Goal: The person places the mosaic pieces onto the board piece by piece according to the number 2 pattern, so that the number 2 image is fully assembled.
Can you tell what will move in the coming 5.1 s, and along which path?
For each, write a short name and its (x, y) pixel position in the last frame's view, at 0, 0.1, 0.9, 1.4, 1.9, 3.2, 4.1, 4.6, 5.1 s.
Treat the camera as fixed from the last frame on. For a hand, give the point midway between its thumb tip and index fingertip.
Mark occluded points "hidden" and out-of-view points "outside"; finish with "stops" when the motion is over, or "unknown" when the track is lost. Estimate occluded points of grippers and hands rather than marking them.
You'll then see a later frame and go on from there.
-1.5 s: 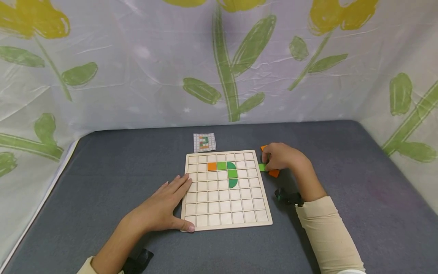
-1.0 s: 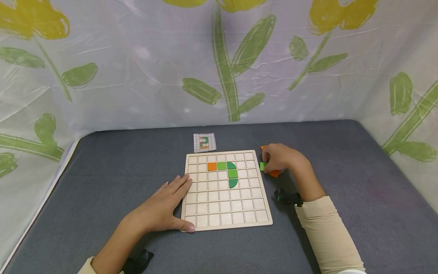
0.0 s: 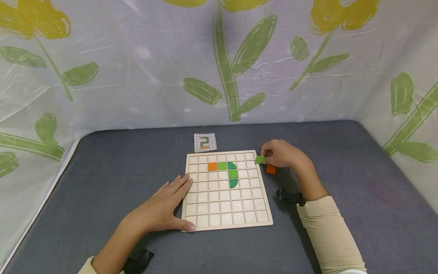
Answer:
green square tile: (259, 160) (259, 160) (244, 165) (242, 164) (228, 175) (224, 185) stops
right hand: (259, 161) (258, 160) (243, 162) (240, 163) (227, 173) (242, 162) (266, 155) (270, 155) (272, 152)

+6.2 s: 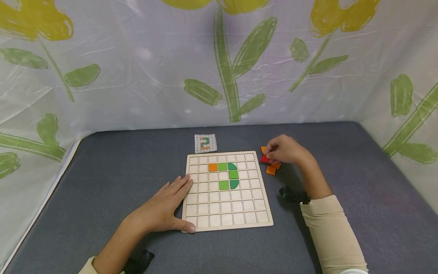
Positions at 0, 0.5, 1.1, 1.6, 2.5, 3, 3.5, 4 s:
red quarter-circle tile: (265, 160) (248, 166) (219, 181) (214, 186) stops
right hand: (263, 157) (247, 163) (218, 178) (212, 182) (213, 185) (257, 155) (268, 157) (266, 158)

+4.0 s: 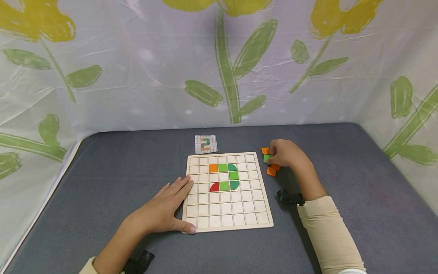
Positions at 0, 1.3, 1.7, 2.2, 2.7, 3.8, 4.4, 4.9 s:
green square tile: (266, 158) (254, 165) (253, 165) (246, 169) (230, 182) (215, 197) stops
right hand: (266, 159) (252, 163) (250, 165) (243, 167) (228, 179) (212, 194) (247, 158) (260, 152)

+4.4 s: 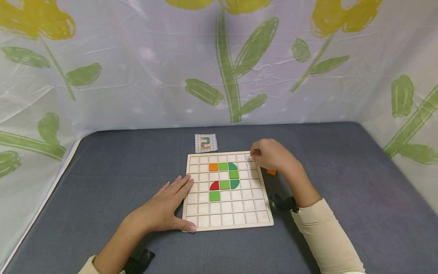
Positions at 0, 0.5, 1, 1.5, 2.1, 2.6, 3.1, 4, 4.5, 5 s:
orange square tile: (266, 150) (266, 150) (262, 158) (260, 160) (247, 171) (237, 180) (227, 191) (214, 203) (215, 208) (215, 207)
right hand: (247, 157) (260, 151) (259, 157) (256, 159) (244, 169) (235, 178) (222, 191) (212, 200) (213, 206) (221, 198)

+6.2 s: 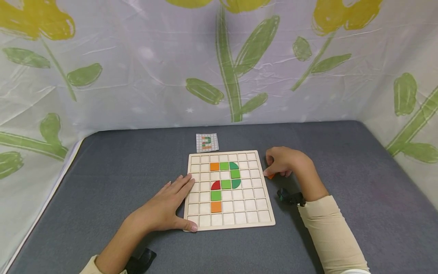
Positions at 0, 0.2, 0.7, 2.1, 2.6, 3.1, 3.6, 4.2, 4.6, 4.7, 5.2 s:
orange square tile: (271, 176) (269, 171) (267, 170) (258, 184) (239, 196) (227, 198) (227, 205) stops
right hand: (264, 170) (267, 167) (264, 171) (258, 182) (241, 192) (229, 194) (225, 201) (222, 204) (229, 202) (234, 200) (275, 179)

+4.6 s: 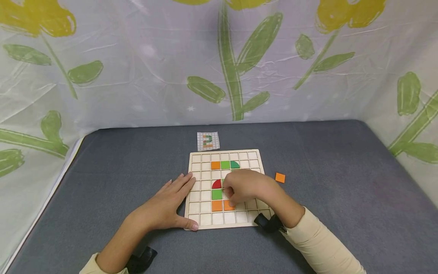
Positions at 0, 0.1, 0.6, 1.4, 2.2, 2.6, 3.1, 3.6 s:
orange square tile: (280, 177) (280, 177) (277, 176) (273, 175) (266, 175) (257, 181) (241, 196) (237, 196)
right hand: (230, 201) (236, 199) (276, 179) (272, 173) (265, 173) (252, 179) (240, 192) (235, 191)

